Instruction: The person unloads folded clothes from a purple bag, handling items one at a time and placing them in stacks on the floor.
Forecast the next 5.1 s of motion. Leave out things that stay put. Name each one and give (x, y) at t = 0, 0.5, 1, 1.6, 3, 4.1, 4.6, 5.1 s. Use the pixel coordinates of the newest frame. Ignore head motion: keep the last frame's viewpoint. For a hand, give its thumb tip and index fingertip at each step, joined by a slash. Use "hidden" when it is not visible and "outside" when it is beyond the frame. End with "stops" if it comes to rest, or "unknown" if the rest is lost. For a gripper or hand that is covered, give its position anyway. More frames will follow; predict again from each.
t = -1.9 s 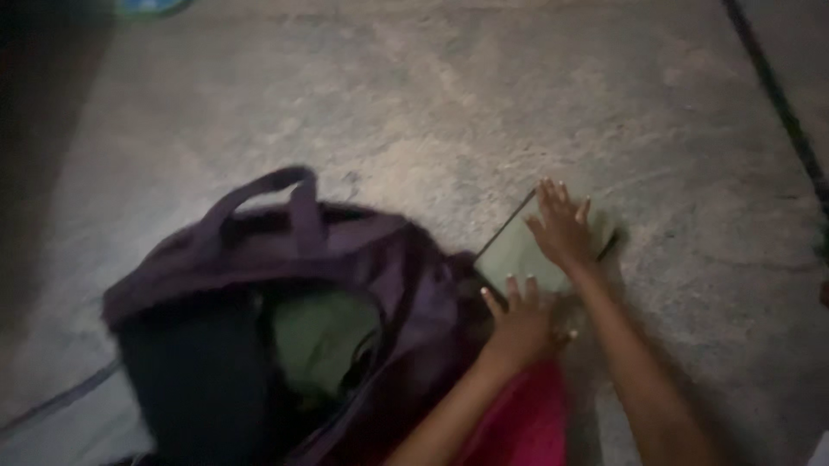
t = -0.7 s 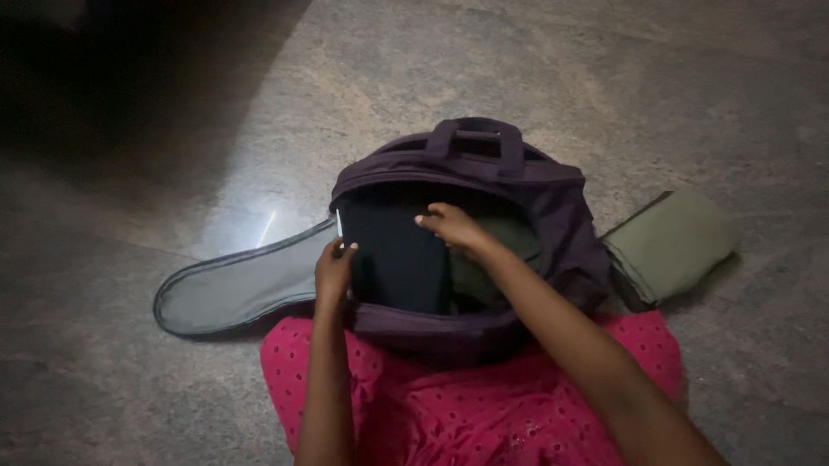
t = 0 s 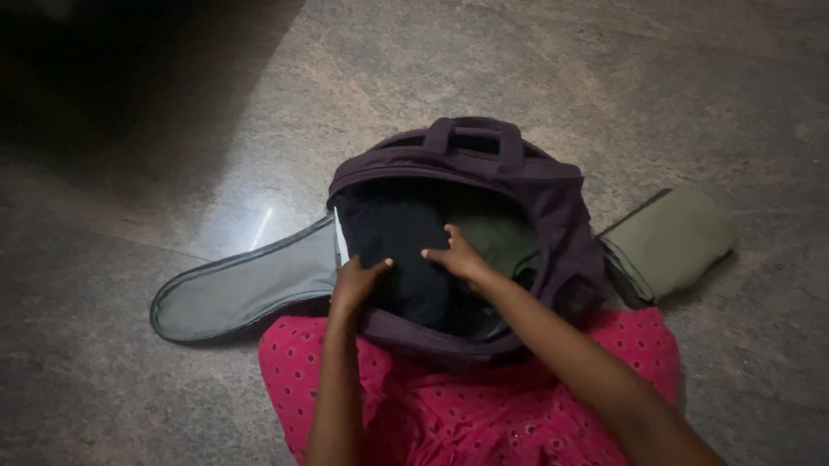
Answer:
folded black garment: (399, 259) (396, 259) (417, 252) (438, 221) (484, 239) (462, 178) (463, 186) (461, 187)
left hand: (392, 263)/(373, 263) (362, 252)/(348, 249) (382, 246)/(381, 239) (400, 214)/(391, 191) (438, 270)/(437, 243) (414, 234)/(419, 232) (416, 241)/(417, 240) (419, 234)/(411, 232)
right hand: (425, 255)/(450, 225) (412, 262)/(426, 242) (434, 252)/(424, 229) (487, 220)/(483, 188) (518, 230)/(504, 211) (516, 209)/(507, 203) (448, 212)/(444, 178) (438, 200)/(457, 151)

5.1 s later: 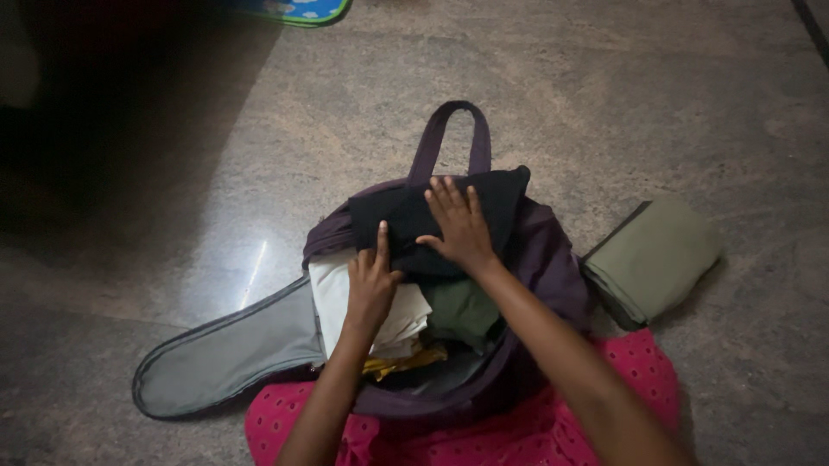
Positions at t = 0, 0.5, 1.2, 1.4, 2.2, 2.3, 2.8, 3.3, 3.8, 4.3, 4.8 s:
folded black garment: (438, 225) (437, 226) (439, 226) (438, 224) (429, 214) (428, 214) (455, 244) (421, 285) (414, 291) (422, 304) (500, 251)
left hand: (400, 277)/(393, 276) (396, 270)/(390, 259) (396, 279)/(392, 283) (395, 273)/(391, 285) (383, 257)/(387, 265) (380, 255)/(382, 260) (382, 274)/(379, 241) (346, 256)/(334, 247) (378, 294)/(327, 260) (371, 305)/(354, 282) (419, 231)/(375, 191)
right hand: (416, 240)/(430, 189) (469, 208)/(502, 178) (414, 287)/(408, 240) (438, 262)/(413, 233) (479, 259)/(461, 217) (488, 257)/(470, 215) (526, 253)/(511, 226) (473, 245)/(477, 230) (460, 246)/(470, 245) (468, 301)/(463, 249) (560, 247)/(556, 207)

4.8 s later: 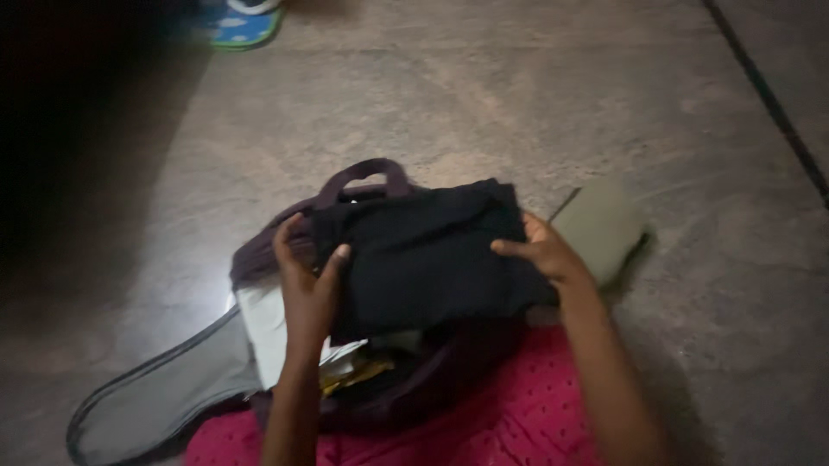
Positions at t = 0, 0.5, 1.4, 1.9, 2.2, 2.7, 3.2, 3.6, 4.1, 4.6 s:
folded black garment: (430, 259) (604, 225) (581, 238) (598, 236) stops
left hand: (346, 248)/(297, 213) (517, 252)/(523, 232) (545, 265)/(535, 245) (570, 255)/(540, 231) (580, 238)/(568, 211) (602, 253)/(568, 221) (599, 250)/(568, 218) (594, 254)/(563, 223) (596, 246)/(573, 211) (405, 261)/(392, 245)
right hand: (492, 248)/(489, 209) (640, 186)/(630, 163) (602, 203)/(599, 187) (603, 187)/(609, 161) (564, 233)/(561, 210) (588, 215)/(580, 195) (585, 216)/(577, 196) (582, 215)/(574, 196) (583, 205)/(582, 186) (479, 209)/(472, 202)

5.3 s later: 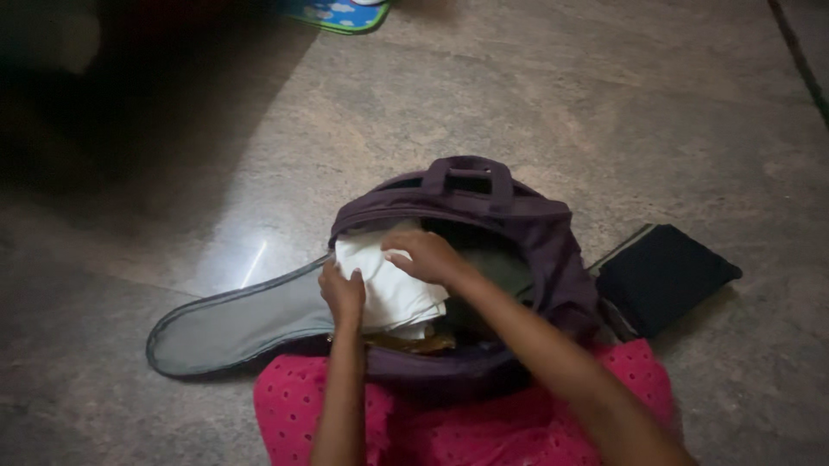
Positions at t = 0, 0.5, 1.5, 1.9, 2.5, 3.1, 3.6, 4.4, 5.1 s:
folded white garment: (391, 282) (391, 275) (447, 270) (448, 270) (450, 269) (455, 269) (466, 254) (451, 238) (481, 245)
left hand: (356, 269)/(333, 256) (372, 257)/(350, 254) (476, 252)/(482, 230) (422, 212)/(404, 185) (512, 310)/(519, 267) (484, 278)/(480, 232) (427, 243)/(385, 242) (426, 266)/(389, 224) (371, 256)/(363, 250)
right hand: (388, 260)/(385, 251) (405, 259)/(401, 250) (456, 263)/(433, 247) (473, 258)/(451, 241) (486, 268)/(456, 251) (488, 261)/(455, 240) (502, 241)/(464, 222) (514, 255)/(481, 223) (514, 274)/(496, 226)

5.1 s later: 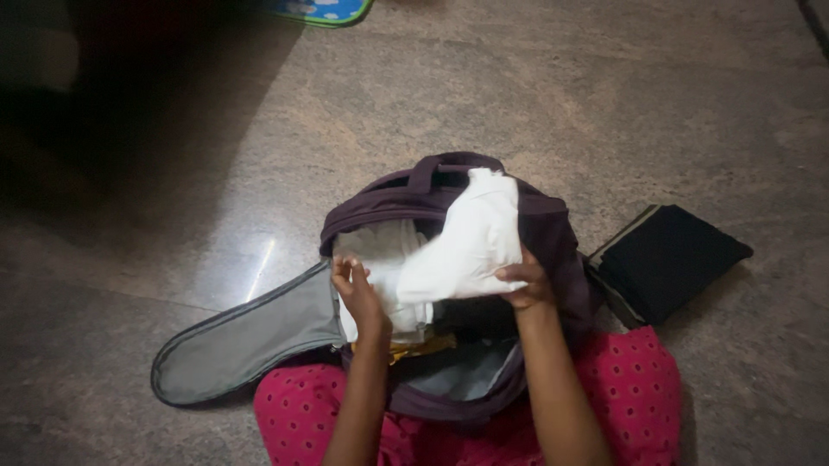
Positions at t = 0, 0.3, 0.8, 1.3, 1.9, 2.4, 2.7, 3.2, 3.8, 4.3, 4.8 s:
folded black garment: (672, 263) (672, 263) (672, 263) (672, 263) (672, 263) (672, 263) (672, 263) (672, 263) (672, 263) (650, 235) (654, 248)
folded white garment: (471, 243) (409, 261) (401, 278) (401, 286) (498, 256) (678, 260) (783, 297) (702, 316) (690, 317) (694, 326) (694, 326)
left hand: (360, 261)/(353, 254) (363, 262)/(397, 247) (430, 292)/(419, 257) (413, 272)/(402, 245) (534, 234)/(500, 201) (600, 260)/(596, 232) (577, 264)/(570, 246) (530, 263)/(527, 251) (531, 263)/(530, 255) (545, 274)/(541, 259) (561, 288)/(560, 267)
right hand: (504, 273)/(486, 223) (416, 325)/(390, 264) (379, 313)/(363, 269) (419, 242)/(431, 194) (530, 242)/(498, 207) (702, 258)/(682, 237) (744, 277)/(762, 272) (632, 303)/(656, 295) (644, 299)/(663, 288) (623, 272)/(653, 265) (641, 272)/(669, 264)

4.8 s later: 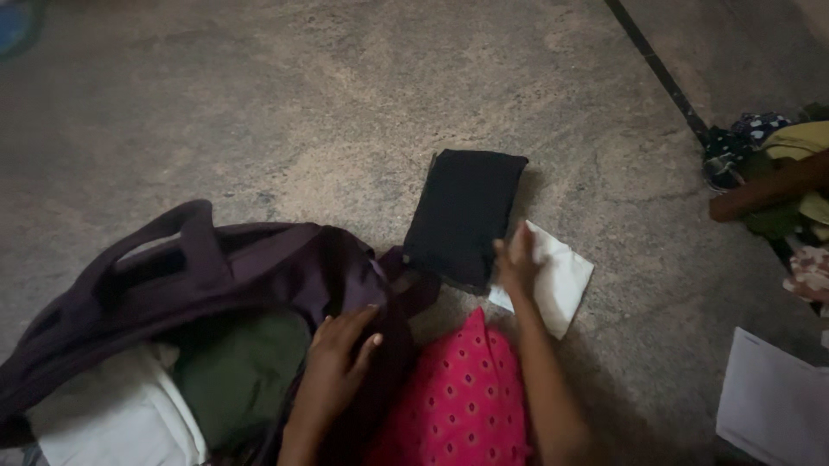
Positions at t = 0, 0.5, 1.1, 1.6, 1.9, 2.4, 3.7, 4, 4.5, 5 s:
folded white garment: (114, 414) (114, 414) (114, 414) (163, 409) (135, 429) (167, 421) (246, 376) (159, 436) outside outside
left hand: (375, 337)/(370, 309) (378, 361)/(377, 327) (79, 427)/(71, 416) (148, 416)/(127, 419) (121, 421)/(116, 390) (234, 382)/(194, 347) (207, 358)/(236, 345) (118, 412)/(178, 367) outside/(66, 420) outside/(65, 427)
right hand: (493, 246)/(519, 225) (503, 265)/(524, 249) (436, 267)/(444, 237) (148, 433)/(145, 409) (160, 372)/(176, 350) (215, 347)/(185, 339) (284, 316)/(284, 296) (272, 317)/(276, 303) (259, 318)/(278, 296) (212, 356)/(224, 320)

